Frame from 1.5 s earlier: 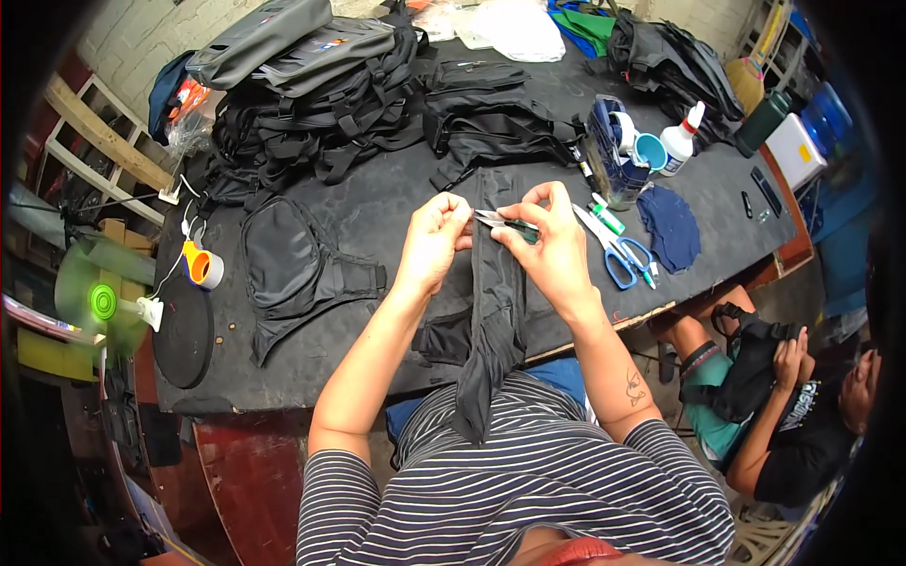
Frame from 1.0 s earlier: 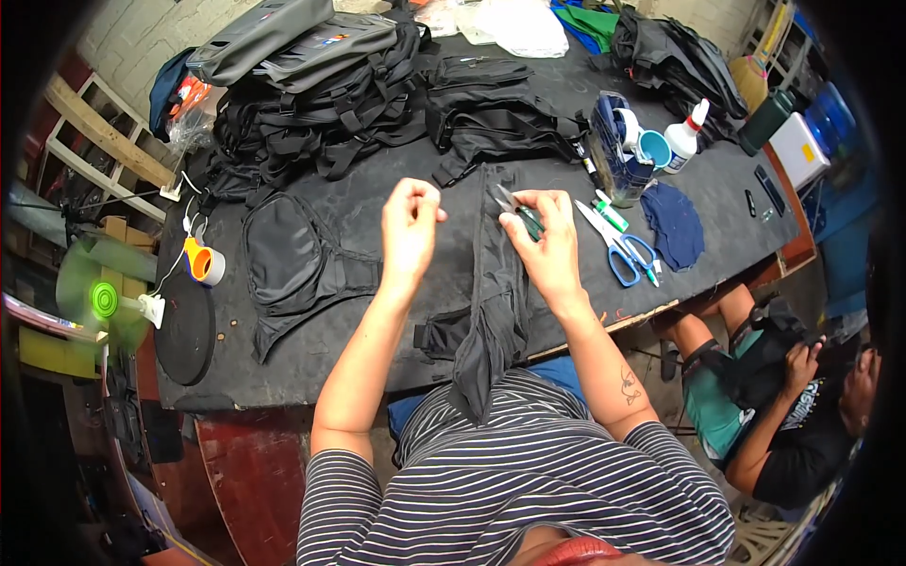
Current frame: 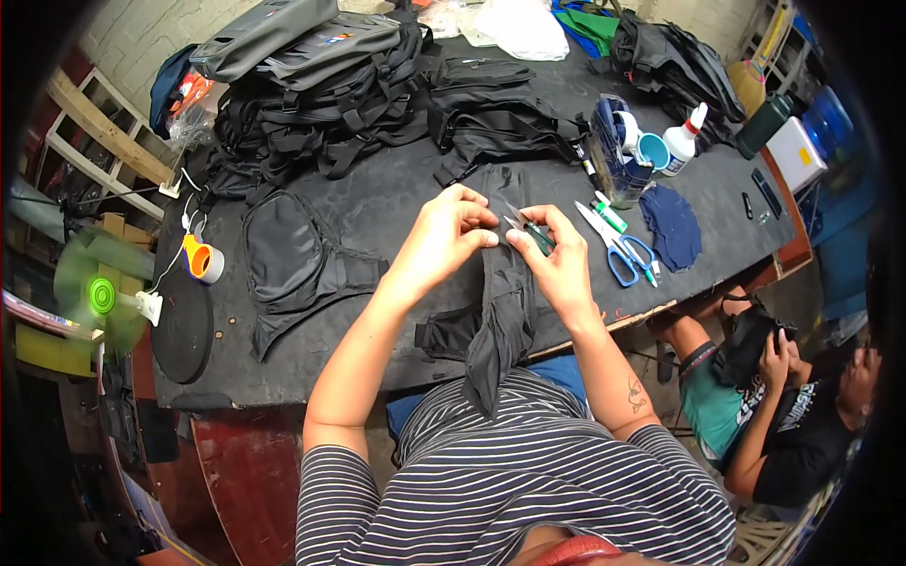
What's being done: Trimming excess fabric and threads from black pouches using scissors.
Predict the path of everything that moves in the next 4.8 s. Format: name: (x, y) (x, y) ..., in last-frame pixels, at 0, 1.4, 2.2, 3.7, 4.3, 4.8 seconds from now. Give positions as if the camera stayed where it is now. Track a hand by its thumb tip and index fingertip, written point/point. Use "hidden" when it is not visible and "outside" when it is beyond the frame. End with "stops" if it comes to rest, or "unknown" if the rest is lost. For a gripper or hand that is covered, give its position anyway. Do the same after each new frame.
black fabric pouch: (500, 300) (503, 303) (505, 190) (534, 217) (517, 273) (450, 258)
green thread snips: (531, 233) (523, 234) (574, 180) (572, 168) (640, 180) (519, 274)
left hand: (487, 229)/(489, 223) (485, 210)/(491, 217) (487, 143)/(491, 150) (536, 174)/(536, 155) (518, 247)/(544, 241) (400, 330)/(402, 314)
right hand: (512, 235)/(526, 220) (516, 238)/(525, 227) (523, 189)/(547, 164) (566, 179)/(580, 161) (625, 187)/(635, 166) (507, 277)/(516, 260)

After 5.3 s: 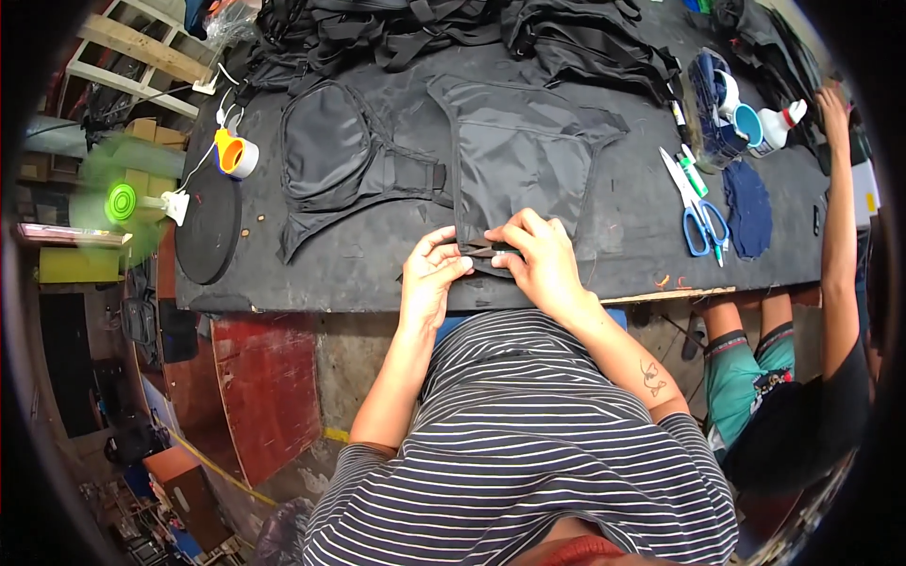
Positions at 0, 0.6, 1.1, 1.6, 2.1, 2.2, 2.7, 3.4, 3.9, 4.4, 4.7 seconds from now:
black fabric pouch: (520, 170) (516, 169) (515, 167) (514, 166) (517, 169) (517, 169) (517, 169) (524, 96) (541, 175) stops
green thread snips: (491, 250) (481, 250) (487, 244) (485, 245) (490, 247) (489, 248) (646, 189) (661, 165) (670, 166) (640, 180) (661, 188)
left hand: (467, 259)/(454, 228) (467, 261)/(458, 238) (458, 245)/(457, 238) (446, 245)/(451, 244) (449, 248)/(453, 253) (439, 247)/(449, 253) (424, 264)/(399, 219) (453, 160)/(450, 134) (455, 172)/(460, 155) (472, 156)/(477, 137) (437, 162)/(439, 146)
right hand: (501, 260)/(496, 237) (491, 252)/(486, 241) (501, 247)/(497, 235) (497, 249)/(496, 240) (502, 252)/(501, 242) (500, 254)/(499, 241) (611, 191)/(630, 168) (624, 164)/(619, 141) (641, 166)/(640, 160) (619, 181)/(614, 179) (635, 189)/(630, 184)

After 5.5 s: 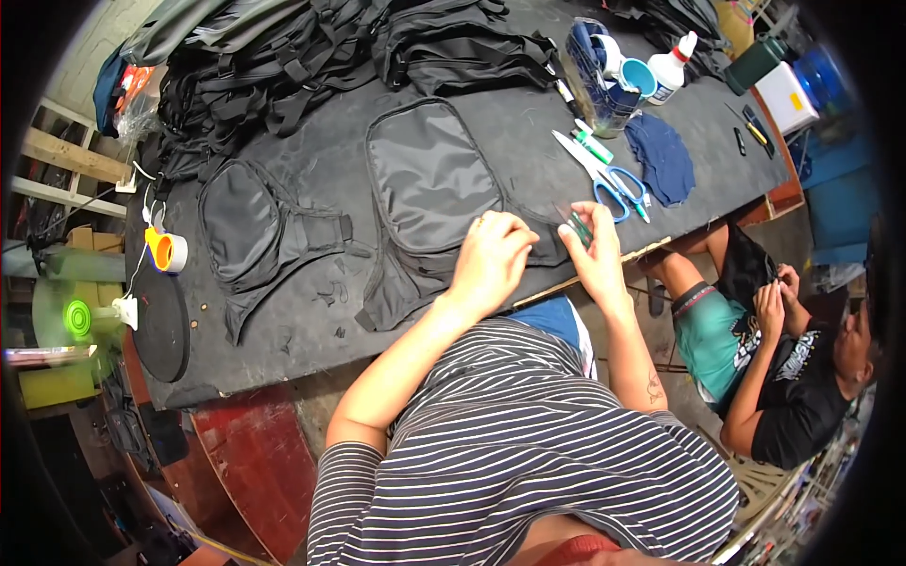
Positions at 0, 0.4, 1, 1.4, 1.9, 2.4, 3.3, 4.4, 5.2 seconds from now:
black fabric pouch: (433, 198) (436, 196) (435, 197) (434, 196) (462, 170) (506, 170) (472, 164) (462, 174) (473, 130)
green thread snips: (576, 226) (554, 256) (549, 235) (523, 269) (544, 244) (535, 232) (552, 34) (539, 119) (543, 133)
left hand: (526, 252)/(530, 240) (519, 253)/(518, 248) (435, 277)/(444, 261) (367, 261)/(366, 245) (423, 210)/(410, 175) (436, 240)/(433, 211) (439, 112)/(460, 73) (399, 73)/(391, 70) (456, 127)/(456, 89)
right hand: (562, 233)/(574, 210) (561, 266)/(563, 247) (547, 245)/(550, 224) (499, 265)/(505, 257) (526, 241)/(521, 237) (512, 232)/(525, 217) (507, 53)/(518, 25) (483, 141)/(514, 107) (488, 149)/(507, 96)

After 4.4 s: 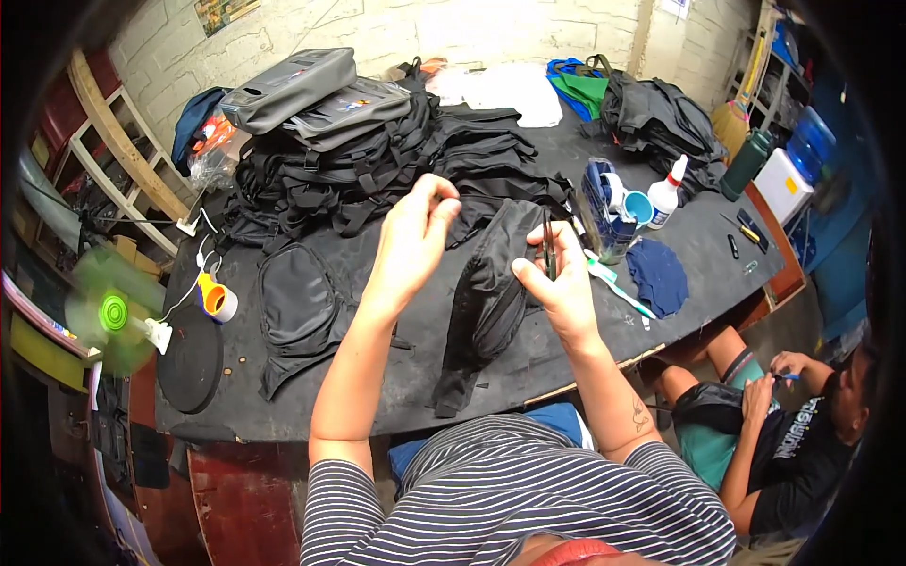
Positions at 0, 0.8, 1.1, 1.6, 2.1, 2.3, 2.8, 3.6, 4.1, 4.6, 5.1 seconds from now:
black fabric pouch: (493, 290) (502, 257) (502, 257) (504, 255) (508, 271) (510, 271) (517, 270) (445, 293) (454, 277) stops
green thread snips: (549, 250) (552, 260) (555, 265) (550, 271) (541, 278) (537, 281) (546, 282) (497, 357) (615, 315) (581, 320) (580, 322)
left hand: (458, 210)/(452, 206) (493, 254)/(496, 228) (477, 245)/(477, 243) (483, 260)/(481, 233) (489, 251)/(487, 261) (490, 251)/(493, 266) (484, 257)/(491, 268) (430, 256)/(427, 223) (388, 318)/(408, 302) (390, 354)/(395, 343) (397, 360)/(403, 354)
right hand: (511, 265)/(533, 241) (514, 271)/(529, 232) (509, 277)/(527, 238) (508, 287)/(527, 250) (524, 287)/(542, 265) (528, 289)/(541, 268) (533, 288)/(543, 274) (482, 366)/(474, 326) (599, 306)/(592, 302) (567, 314)/(566, 313) (564, 316)/(563, 313)

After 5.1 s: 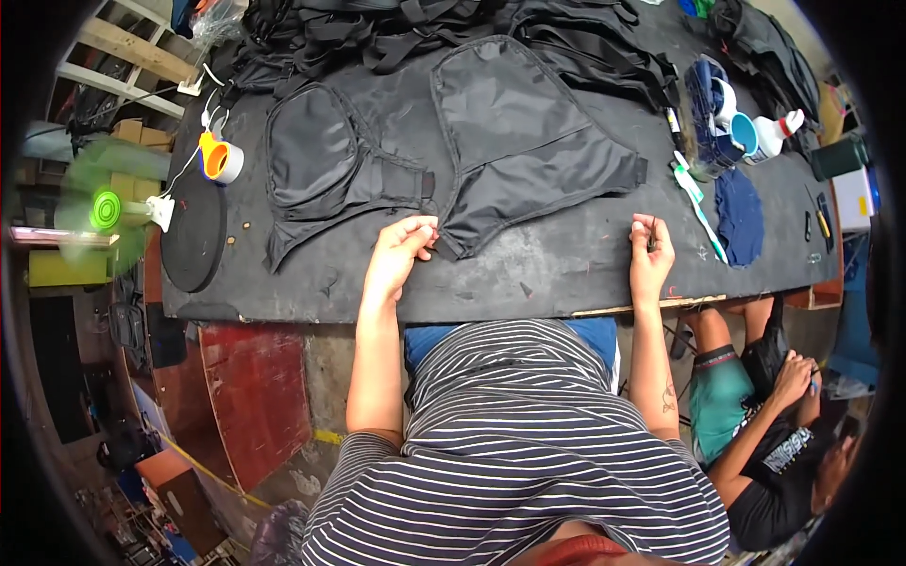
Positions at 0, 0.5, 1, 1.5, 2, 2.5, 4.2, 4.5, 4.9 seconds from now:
black fabric pouch: (517, 141) (517, 141) (517, 141) (517, 141) (517, 141) (521, 138) (564, 152) (541, 190) (538, 176)
green thread snips: (653, 236) (650, 240) (650, 223) (648, 223) (635, 223) (610, 209) (658, 205) (634, 193) (611, 217)
left hand: (430, 231)/(438, 223) (437, 237)/(436, 228) (441, 220)/(433, 214) (437, 220)/(432, 217) (444, 226)/(432, 215) (483, 193)/(492, 147) (542, 205)/(513, 218) (496, 213)/(455, 224) (536, 217)/(531, 185)
right hand: (638, 223)/(636, 218) (635, 225)/(638, 219) (638, 221)/(653, 208) (634, 220)/(649, 207) (628, 223)/(631, 213) (581, 197)/(587, 167) (622, 202)/(635, 181) (609, 193)/(614, 181) (585, 201)/(594, 186)

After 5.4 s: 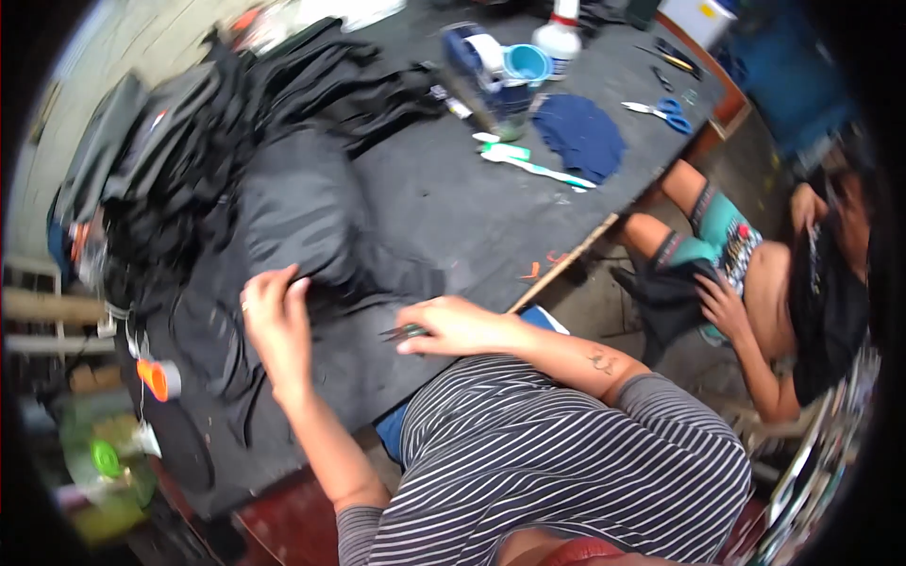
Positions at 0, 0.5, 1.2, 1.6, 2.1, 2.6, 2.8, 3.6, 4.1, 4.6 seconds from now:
black fabric pouch: (311, 219) (313, 232) (313, 232) (320, 241) (324, 233) (595, 93) (708, 147) (600, 76) stops
green thread snips: (405, 334) (500, 223) (484, 222) (491, 226) stops
white glue bottle: (558, 40) (558, 40) (558, 40) (558, 40) (558, 40) (558, 40) (558, 40) (558, 40) (548, 31) (491, 11)
left hand: (300, 287)/(292, 268) (374, 328)/(370, 314) (343, 325)/(332, 306) (317, 296)/(309, 289) (391, 312)/(380, 288) (364, 310)/(335, 288) (378, 316)/(354, 295) stops
right hand: (405, 345)/(404, 328) (491, 234)/(496, 215) (486, 234)/(488, 209) (465, 273)/(467, 258) (406, 308)/(403, 231) (675, 145)/(660, 114) (765, 144)/(721, 114) (617, 73)/(630, 64) (547, 31)/(562, 27) (521, 40)/(530, 41)

